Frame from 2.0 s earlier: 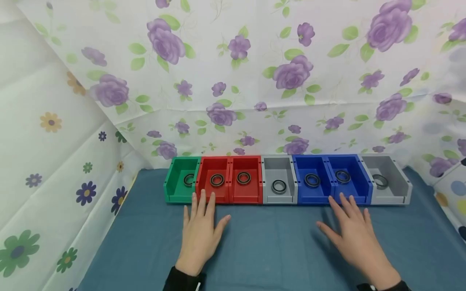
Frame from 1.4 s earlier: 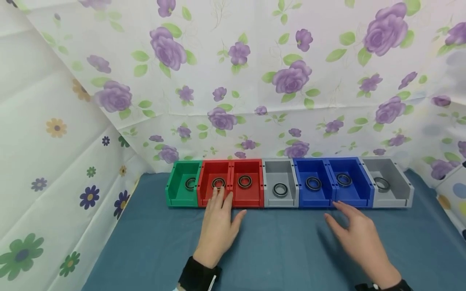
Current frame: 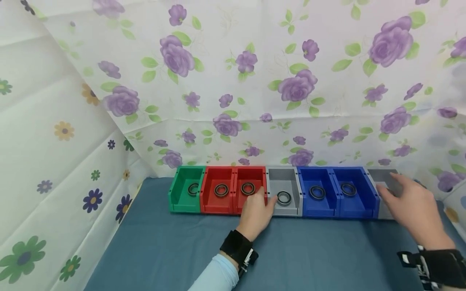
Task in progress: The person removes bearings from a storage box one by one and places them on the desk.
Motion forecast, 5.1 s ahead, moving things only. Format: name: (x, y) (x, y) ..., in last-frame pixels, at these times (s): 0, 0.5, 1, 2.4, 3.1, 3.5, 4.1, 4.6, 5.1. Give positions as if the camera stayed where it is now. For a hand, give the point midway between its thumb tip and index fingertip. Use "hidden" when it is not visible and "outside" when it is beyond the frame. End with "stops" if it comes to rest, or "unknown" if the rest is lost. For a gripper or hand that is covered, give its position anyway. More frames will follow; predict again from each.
black and silver ring bearing: (386, 194) (386, 194) (386, 193) (385, 196) (406, 183) (402, 184) (387, 212) (372, 225) (369, 231)
right hand: (378, 180) (384, 185) (377, 192) (377, 200) (390, 180) (390, 179) (373, 209) (358, 223) (357, 229)

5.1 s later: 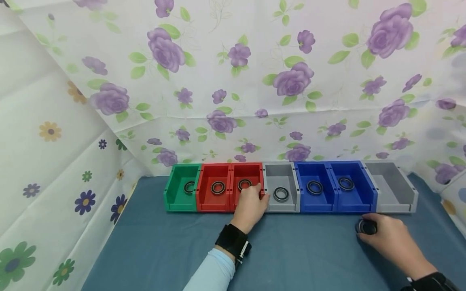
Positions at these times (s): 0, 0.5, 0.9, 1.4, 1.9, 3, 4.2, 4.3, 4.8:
right hand: (355, 225) (354, 225) (354, 225) (347, 207) (336, 184) (334, 185) (335, 187) stops

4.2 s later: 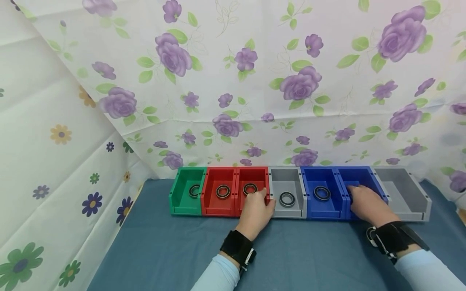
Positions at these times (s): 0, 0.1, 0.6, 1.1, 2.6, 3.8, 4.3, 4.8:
black and silver ring bearing: hidden hidden (353, 197) (358, 194) (357, 221) (349, 232) stops
right hand: (344, 193) (343, 194) (343, 195) (346, 191) (344, 216) (336, 229) stops

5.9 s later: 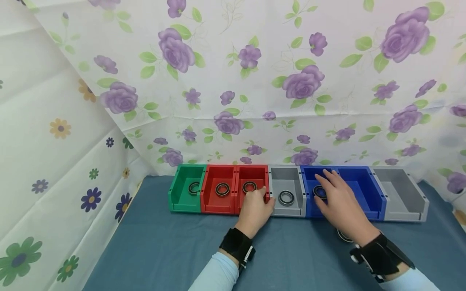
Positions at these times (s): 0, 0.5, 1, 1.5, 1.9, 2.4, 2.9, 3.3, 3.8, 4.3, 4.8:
black and silver ring bearing: (320, 192) (320, 192) (315, 193) (314, 194) (314, 194) (313, 195) (314, 195) (317, 191) (322, 182) (326, 182) (327, 197)
right hand: (311, 185) (309, 183) (306, 186) (309, 189) (308, 192) (308, 198) (307, 198) (309, 188) (313, 178) (316, 179) (316, 195)

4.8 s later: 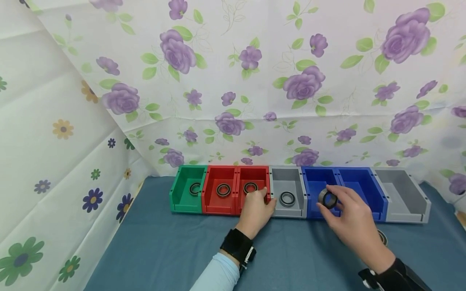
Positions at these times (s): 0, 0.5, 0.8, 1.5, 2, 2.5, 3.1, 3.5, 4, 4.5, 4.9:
black and silver ring bearing: (328, 198) (328, 219) (325, 226) (323, 232) (322, 233) (320, 232) (321, 232) hidden hidden hidden hidden
right hand: (317, 195) (314, 215) (312, 222) (311, 228) (311, 228) (310, 228) (308, 225) (299, 211) (282, 196) (274, 194) (273, 192)

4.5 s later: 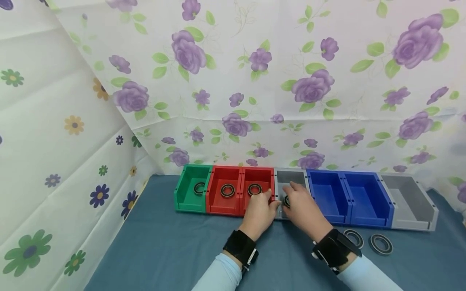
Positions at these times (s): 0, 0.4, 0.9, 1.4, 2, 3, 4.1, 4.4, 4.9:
black and silver ring bearing: (288, 201) (283, 197) (283, 197) (284, 197) (287, 194) (300, 192) (302, 222) (300, 230) (298, 234)
right hand: (279, 196) (277, 194) (278, 200) (279, 202) (279, 193) (292, 188) (293, 219) (291, 227) (291, 233)

